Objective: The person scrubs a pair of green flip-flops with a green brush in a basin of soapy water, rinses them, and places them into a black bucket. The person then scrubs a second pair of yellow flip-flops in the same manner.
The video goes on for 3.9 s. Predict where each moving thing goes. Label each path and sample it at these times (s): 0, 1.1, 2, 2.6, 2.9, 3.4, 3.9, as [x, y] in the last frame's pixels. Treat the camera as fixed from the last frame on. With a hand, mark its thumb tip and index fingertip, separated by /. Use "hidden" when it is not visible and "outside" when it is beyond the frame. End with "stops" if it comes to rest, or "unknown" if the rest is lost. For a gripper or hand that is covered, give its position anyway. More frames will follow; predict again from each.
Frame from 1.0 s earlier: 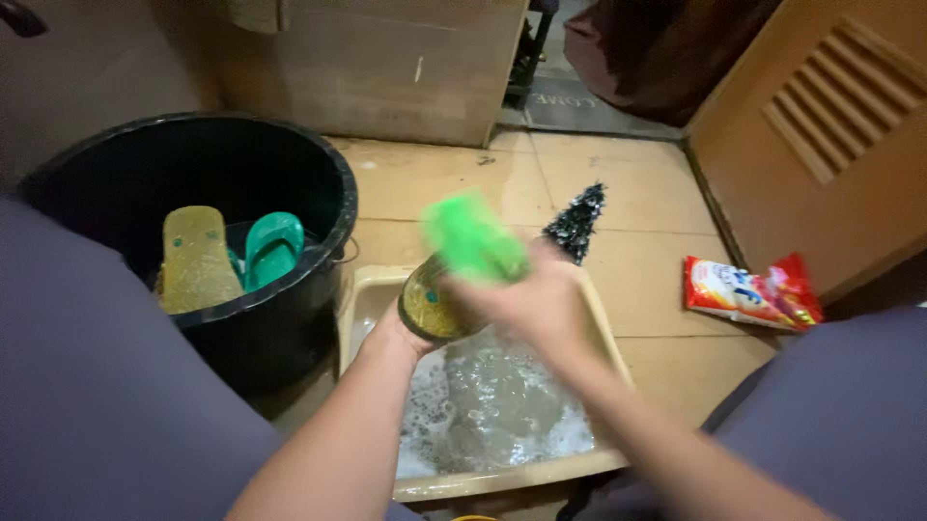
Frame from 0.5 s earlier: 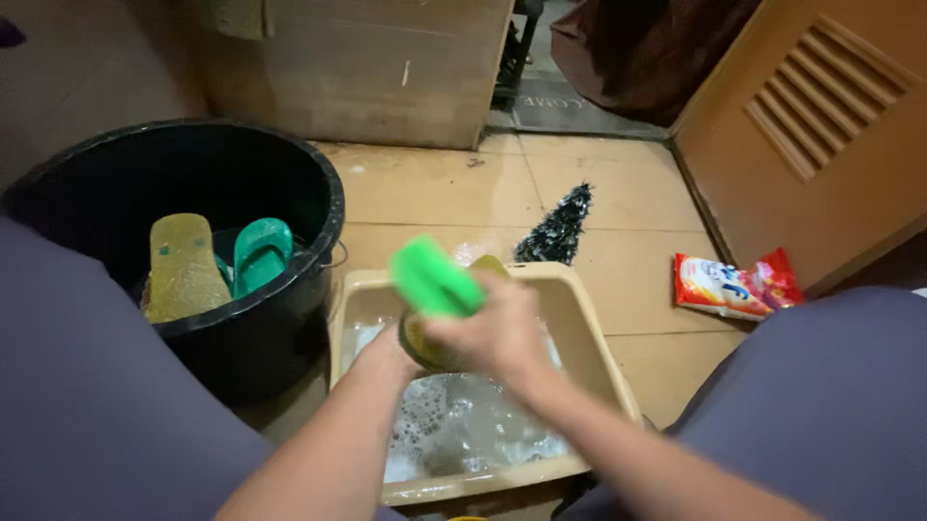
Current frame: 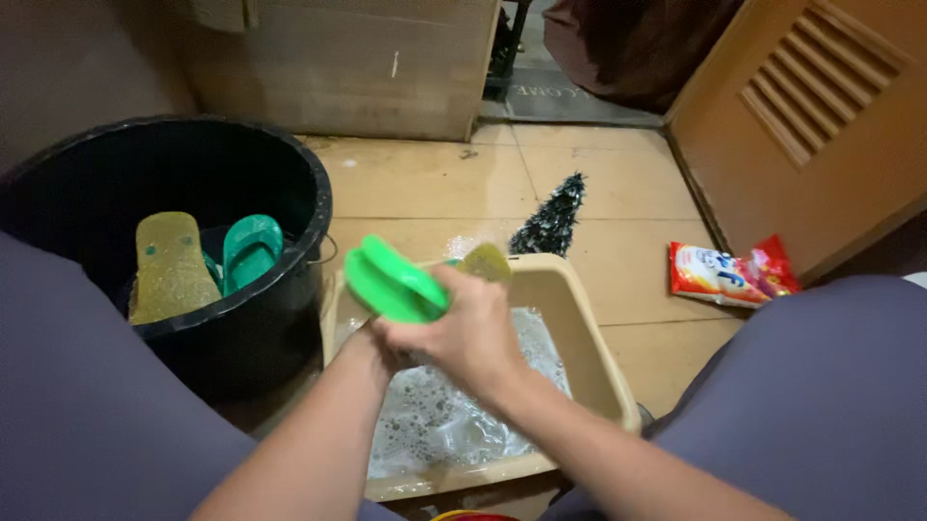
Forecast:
green scrub brush: [394, 282] [427, 274] [457, 220] [524, 238] [556, 267] [502, 226] [572, 405]
green flip-flop with yellow sole: [475, 269] hidden [435, 299] [443, 275] [459, 285] [449, 273] [427, 310]
left hand: [457, 282]/[486, 288] [452, 248]/[475, 259] [458, 261]/[484, 277] [427, 265]/[460, 267] [427, 272]/[469, 277] [370, 242]/[420, 271] [392, 276]/[438, 290]
right hand: [401, 317]/[429, 277] [414, 311]/[447, 272] [443, 255]/[478, 224] [504, 232]/[523, 250] [564, 221]/[546, 250] [477, 269]/[474, 258] [552, 409]/[547, 400]

